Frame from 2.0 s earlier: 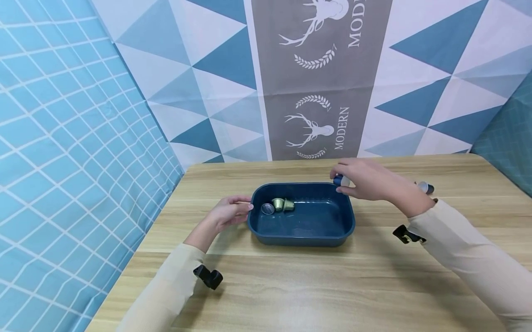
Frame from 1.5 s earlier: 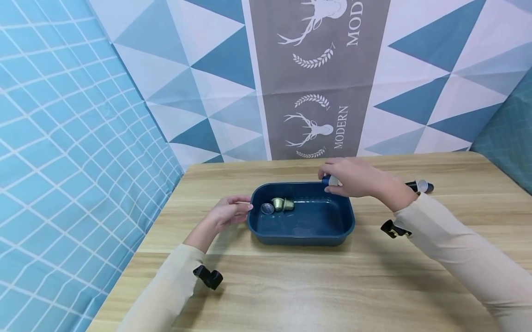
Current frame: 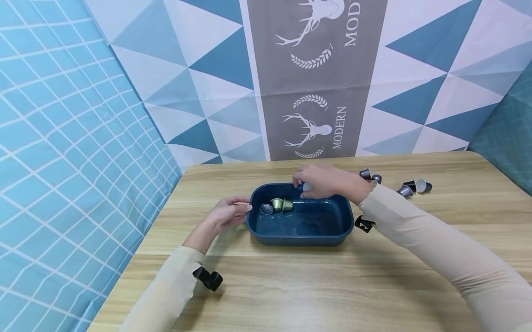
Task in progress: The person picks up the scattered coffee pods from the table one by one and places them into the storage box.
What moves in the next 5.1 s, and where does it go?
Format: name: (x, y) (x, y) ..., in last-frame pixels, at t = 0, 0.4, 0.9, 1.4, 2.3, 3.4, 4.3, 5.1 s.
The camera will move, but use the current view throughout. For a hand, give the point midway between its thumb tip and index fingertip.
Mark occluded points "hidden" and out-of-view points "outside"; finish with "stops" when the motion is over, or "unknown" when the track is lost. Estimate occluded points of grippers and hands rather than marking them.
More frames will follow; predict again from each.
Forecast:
blue coffee pod: (303, 186) (301, 190) (293, 194) (295, 198) (299, 205) stops
right hand: (295, 194) (293, 196) (288, 200) (290, 207) (289, 204) (303, 197) (324, 188) (349, 181)

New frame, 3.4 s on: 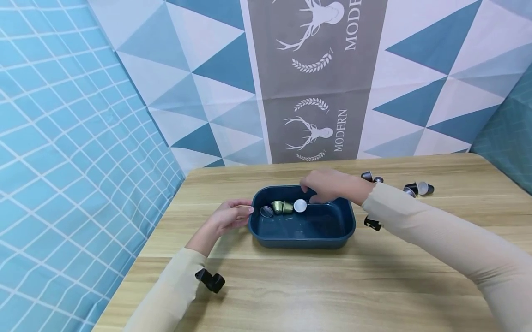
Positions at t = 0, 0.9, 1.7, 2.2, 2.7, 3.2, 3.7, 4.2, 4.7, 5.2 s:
right hand: (304, 199) (325, 190) (350, 183) (362, 184) (365, 188) (365, 194) (362, 197) (362, 198) (362, 197) (359, 192)

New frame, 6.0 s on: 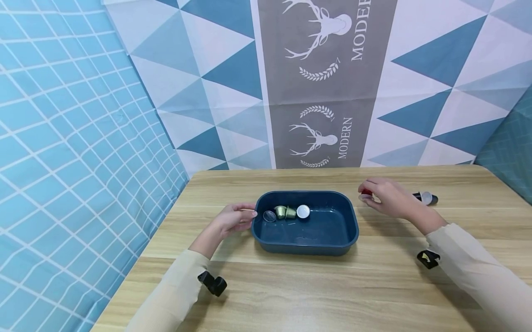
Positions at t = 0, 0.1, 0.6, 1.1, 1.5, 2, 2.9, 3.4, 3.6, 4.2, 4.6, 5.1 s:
red coffee pod: (366, 195) (365, 195) (361, 191) (354, 191) (348, 194) (344, 194) (322, 189) (312, 191) (307, 193) (292, 206) (293, 210) (296, 213)
right hand: (358, 198) (358, 199) (354, 196) (346, 196) (341, 199) (337, 199) (316, 196) (305, 198) (300, 200) (289, 209) (289, 212) (291, 213)

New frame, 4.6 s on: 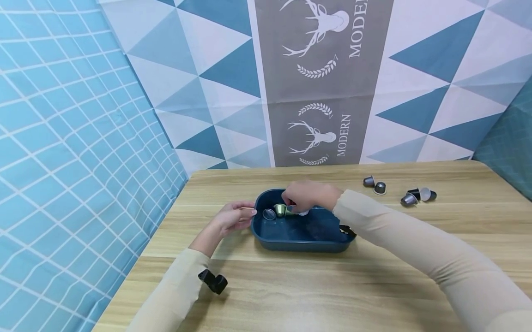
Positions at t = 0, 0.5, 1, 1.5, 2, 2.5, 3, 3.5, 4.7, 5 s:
red coffee pod: (293, 207) (296, 211) (296, 222) stops
right hand: (288, 210) (291, 210) (297, 208) (310, 207) (317, 207) (323, 207) (338, 205) (356, 202) (393, 199) (399, 199)

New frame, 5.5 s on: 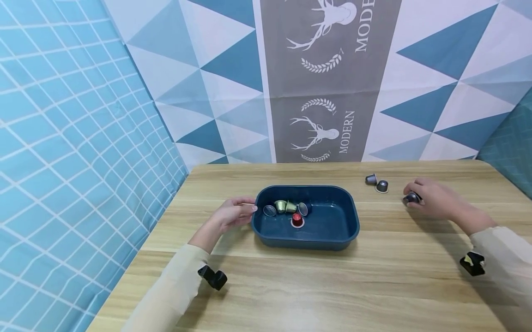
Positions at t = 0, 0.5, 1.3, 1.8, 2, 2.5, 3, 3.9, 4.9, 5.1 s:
purple-gray coffee pod: (411, 198) (409, 200) (406, 198) (400, 198) (398, 198) (390, 198) (387, 197) (378, 200) (364, 195) (360, 194)
right hand: (405, 201) (402, 206) (400, 203) (395, 203) (391, 203) (383, 203) (379, 203) (370, 204) (355, 203) (352, 202)

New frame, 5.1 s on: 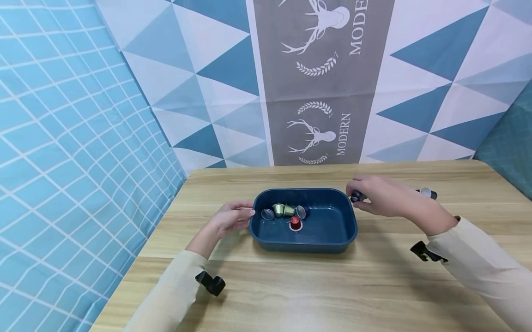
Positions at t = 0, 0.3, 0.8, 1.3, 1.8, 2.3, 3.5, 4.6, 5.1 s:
purple-gray coffee pod: (357, 196) (351, 194) (338, 193) (326, 193) (313, 197) (302, 200) (294, 215) stops
right hand: (349, 204) (342, 203) (329, 202) (319, 201) (307, 205) (298, 208) (297, 207) (321, 205) (332, 208)

